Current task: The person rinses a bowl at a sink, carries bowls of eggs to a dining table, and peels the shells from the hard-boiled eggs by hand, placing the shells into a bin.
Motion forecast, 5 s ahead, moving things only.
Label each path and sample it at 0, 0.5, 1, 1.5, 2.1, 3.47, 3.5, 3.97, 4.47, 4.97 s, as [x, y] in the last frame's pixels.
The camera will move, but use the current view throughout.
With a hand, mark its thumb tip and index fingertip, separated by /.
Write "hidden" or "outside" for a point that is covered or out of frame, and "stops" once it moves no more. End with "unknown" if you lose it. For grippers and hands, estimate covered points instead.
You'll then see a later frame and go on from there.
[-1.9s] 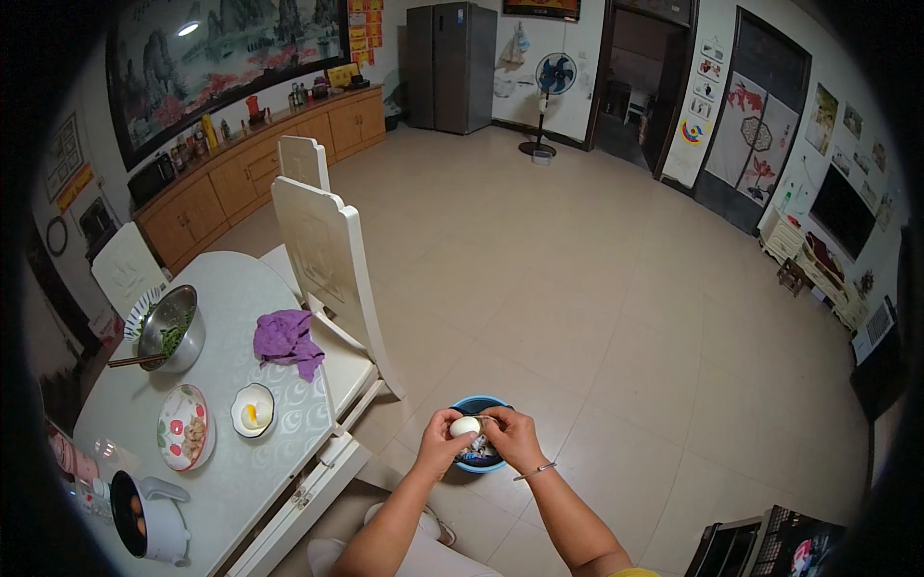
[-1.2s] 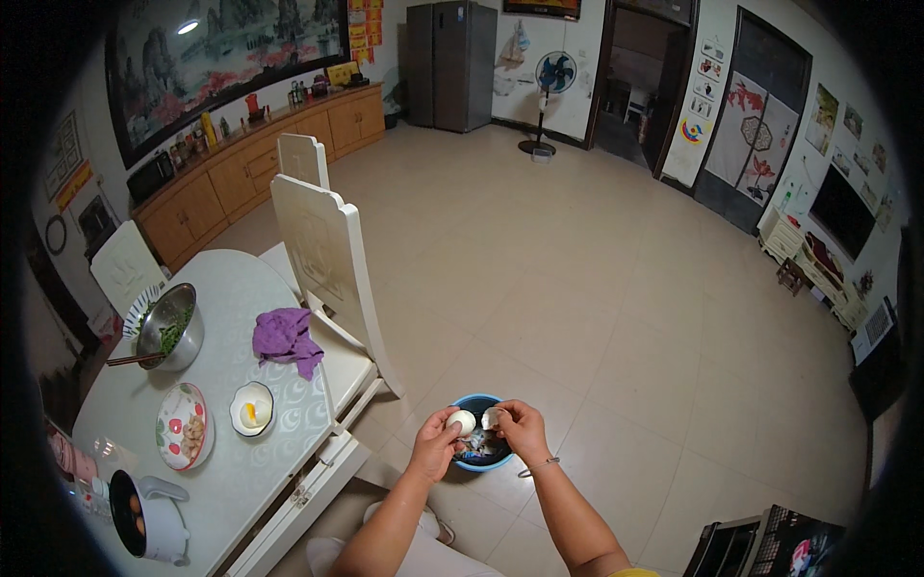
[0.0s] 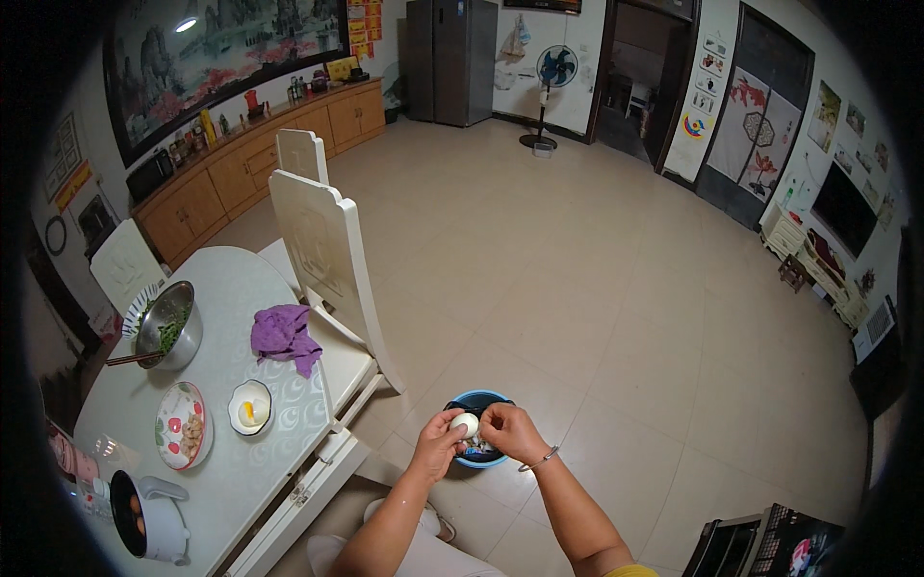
peeled white egg: [463, 426] [462, 432] [463, 431] [462, 436] [448, 427] [438, 426] [440, 425] [447, 428] [438, 418] [410, 421]
left hand: [463, 426]/[461, 413] [451, 430]/[466, 416] [455, 431]/[465, 415] [451, 434]/[465, 419] [435, 424]/[450, 416] [433, 426]/[437, 415] [434, 426]/[438, 415] [438, 429]/[440, 416] [415, 414]/[438, 415] [386, 414]/[416, 419]
right hand: [482, 426]/[489, 428] [493, 421]/[496, 424] [480, 429]/[482, 430] [484, 431]/[487, 432] [501, 411]/[501, 412] [491, 400]/[493, 395] [490, 402]/[492, 397] [468, 420]/[474, 389] [490, 401]/[491, 394] [485, 390]/[480, 382]

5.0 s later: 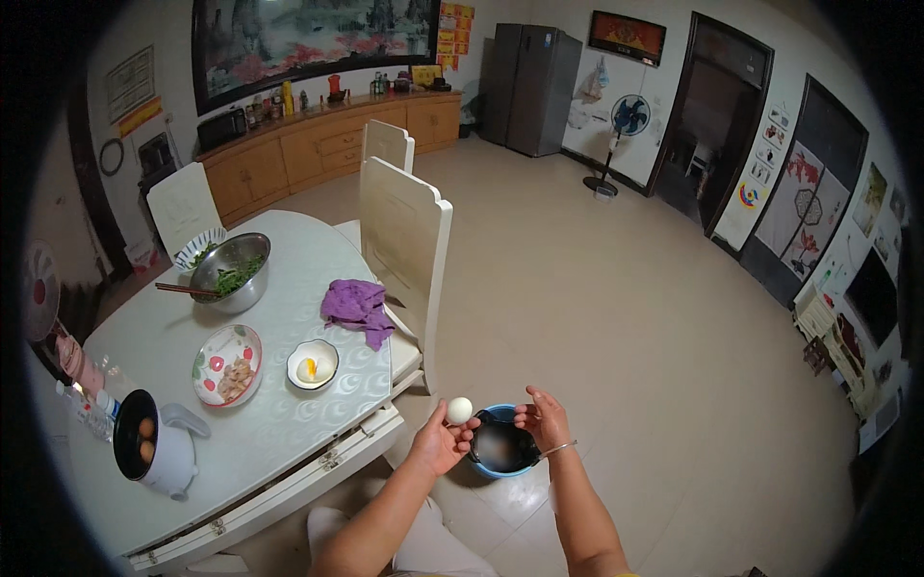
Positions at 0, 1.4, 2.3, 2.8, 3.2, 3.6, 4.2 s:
peeled white egg: [459, 411] [107, 446] [136, 444] [105, 424] stops
left hand: [439, 401]/[464, 411] [115, 445]/[108, 429] [147, 453]/[144, 433] [107, 422]/[111, 407] [119, 422]/[119, 409] [105, 413]/[120, 418] [114, 419]/[117, 407]
right hand: [531, 397]/[526, 391] [164, 442]/[161, 430] [145, 418]/[143, 413] [170, 442]/[170, 437] [162, 452]/[169, 444] [167, 447]/[173, 435] [135, 405]/[135, 406]

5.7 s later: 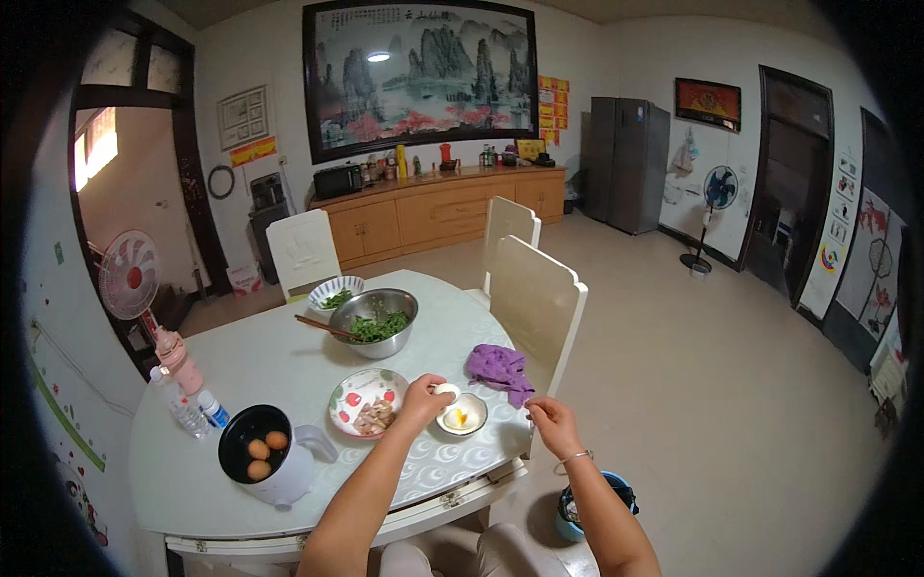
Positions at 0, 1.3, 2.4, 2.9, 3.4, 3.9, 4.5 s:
peeled white egg: [446, 392] [467, 408] stops
brown egg: [276, 440] [282, 439] [257, 421] [253, 423] [352, 471] [389, 473] [391, 476]
left hand: [452, 397]/[445, 384] [281, 439]/[280, 428] [255, 414]/[252, 410] [257, 426]/[253, 411] [359, 484]/[343, 460] [393, 485]/[388, 461] [398, 489]/[388, 463]
right hand: [531, 408]/[526, 406] [521, 414]/[515, 414] [503, 419]/[497, 419] [451, 449]/[445, 448] [441, 447]/[437, 445] stops

